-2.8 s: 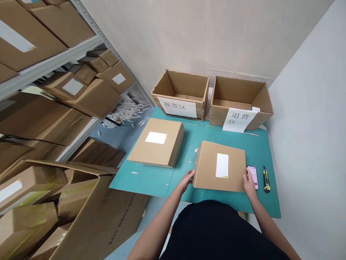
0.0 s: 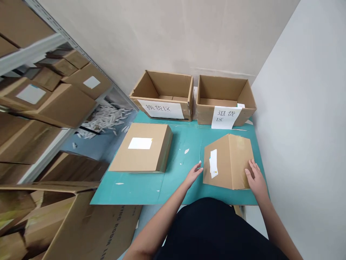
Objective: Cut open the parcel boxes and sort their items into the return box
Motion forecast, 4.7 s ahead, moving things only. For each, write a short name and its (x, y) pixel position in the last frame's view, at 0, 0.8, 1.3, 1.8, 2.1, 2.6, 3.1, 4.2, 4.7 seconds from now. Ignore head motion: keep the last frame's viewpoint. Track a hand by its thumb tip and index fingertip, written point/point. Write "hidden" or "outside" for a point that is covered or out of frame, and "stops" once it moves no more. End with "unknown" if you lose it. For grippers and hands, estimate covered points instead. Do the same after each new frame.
taped cardboard parcel box: (228, 162) (207, 164) (211, 165) (211, 164) (211, 162) (211, 161) (209, 170) (210, 170) (213, 168)
yellow and black utility knife: (256, 172) (256, 172) (256, 172) (256, 172) (256, 172) (256, 172) (256, 172) (253, 172) (248, 157)
right hand: (246, 170)/(247, 160) (232, 167)/(229, 160) (232, 168)/(231, 162) (232, 169)/(231, 161) (231, 171)/(233, 159) (230, 179)/(231, 170) (232, 187)/(231, 176) (250, 170)/(253, 171) (247, 165)/(249, 160)

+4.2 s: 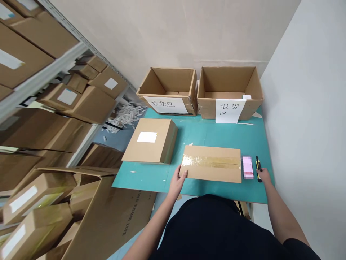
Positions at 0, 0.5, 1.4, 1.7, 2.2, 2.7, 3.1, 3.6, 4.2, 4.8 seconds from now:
yellow and black utility knife: (259, 168) (249, 153) (193, 161) (193, 162) (194, 162) (195, 163) (194, 162) (195, 163) (199, 163) (207, 163)
right hand: (256, 166)/(259, 167) (248, 161)/(252, 156) (202, 164)/(193, 160) (203, 164)/(195, 159) (206, 164)/(196, 160) (206, 165)/(198, 161) (203, 165)/(195, 160) (205, 166)/(197, 162) (210, 166)/(202, 162) (218, 168)/(209, 163)

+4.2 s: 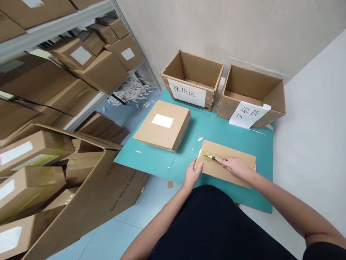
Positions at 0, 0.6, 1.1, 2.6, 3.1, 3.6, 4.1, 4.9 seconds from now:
yellow and black utility knife: (215, 159) (222, 161) (226, 163) (243, 169) (254, 174) (261, 177) (264, 179) (265, 180)
left hand: (201, 163)/(199, 157) (202, 163)/(199, 158) (201, 163)/(199, 158) (206, 164)/(211, 156) stops
right hand: (223, 165)/(215, 158) (229, 168)/(221, 161) (234, 169)/(225, 163) (254, 176)/(243, 169) (266, 180)/(253, 174) (273, 185)/(261, 177) (275, 187)/(263, 178) (279, 190)/(265, 180)

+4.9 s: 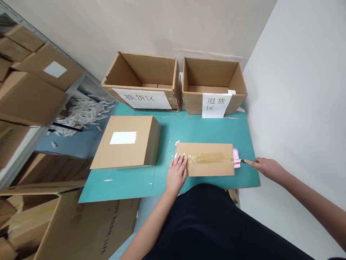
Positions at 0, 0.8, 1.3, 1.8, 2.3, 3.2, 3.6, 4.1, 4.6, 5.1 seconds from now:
yellow and black utility knife: (245, 161) (248, 170) (246, 167) (245, 169) (244, 170) (242, 172) (242, 173) (239, 178) (237, 178) (236, 180)
left hand: (184, 167)/(188, 157) (201, 169)/(200, 158) (204, 173)/(202, 159) (204, 174)/(204, 158) (205, 175)/(205, 160) (204, 172)/(203, 161) (208, 174)/(208, 161) stops
right hand: (258, 166)/(245, 161) (249, 170)/(248, 161) (247, 170)/(246, 161) (246, 169)/(244, 161) (245, 168)/(243, 161) (244, 172)/(240, 165) (244, 172)/(240, 164) (242, 177)/(239, 170) (240, 178)/(238, 170) (239, 179)/(237, 172)

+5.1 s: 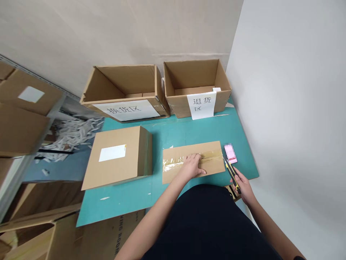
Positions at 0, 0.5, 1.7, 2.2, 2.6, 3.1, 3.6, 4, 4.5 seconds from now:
yellow and black utility knife: (232, 175) (233, 176) (233, 176) (230, 173) (230, 173) (232, 174) (232, 177) (234, 178) (230, 165)
left hand: (204, 173)/(201, 161) (204, 173)/(201, 161) (204, 172)/(203, 160) (204, 171)/(202, 160) (204, 171)/(202, 159) (204, 171)/(202, 160) (204, 171)/(202, 160) (204, 171)/(202, 159) (203, 162)/(202, 160)
right hand: (234, 174)/(233, 166) (234, 174)/(233, 167) (234, 175)/(233, 168) (233, 173)/(232, 165) (232, 172)/(231, 165) (232, 172)/(232, 165) (232, 176)/(231, 169) (235, 175)/(235, 168) (233, 165)/(232, 158)

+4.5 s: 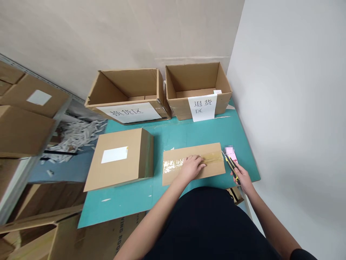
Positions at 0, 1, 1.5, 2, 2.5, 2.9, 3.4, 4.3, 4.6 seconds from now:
yellow and black utility knife: (231, 168) (231, 168) (233, 173) (233, 171) (233, 170) (233, 170) (233, 172) (235, 178) (235, 178)
left hand: (204, 164)/(203, 162) (210, 173)/(204, 161) (208, 168)/(204, 161) (200, 159)/(204, 154) (200, 161)/(204, 153) (202, 158)/(202, 158) (212, 174)/(208, 152) (213, 170)/(208, 152) (213, 169)/(208, 152)
right hand: (234, 167)/(233, 160) (232, 166)/(232, 159) (234, 173)/(234, 165) (236, 170)/(235, 163) (236, 170)/(235, 163) (234, 170)/(234, 163) (234, 171)/(234, 163) (235, 178)/(235, 170) (237, 178)/(235, 171)

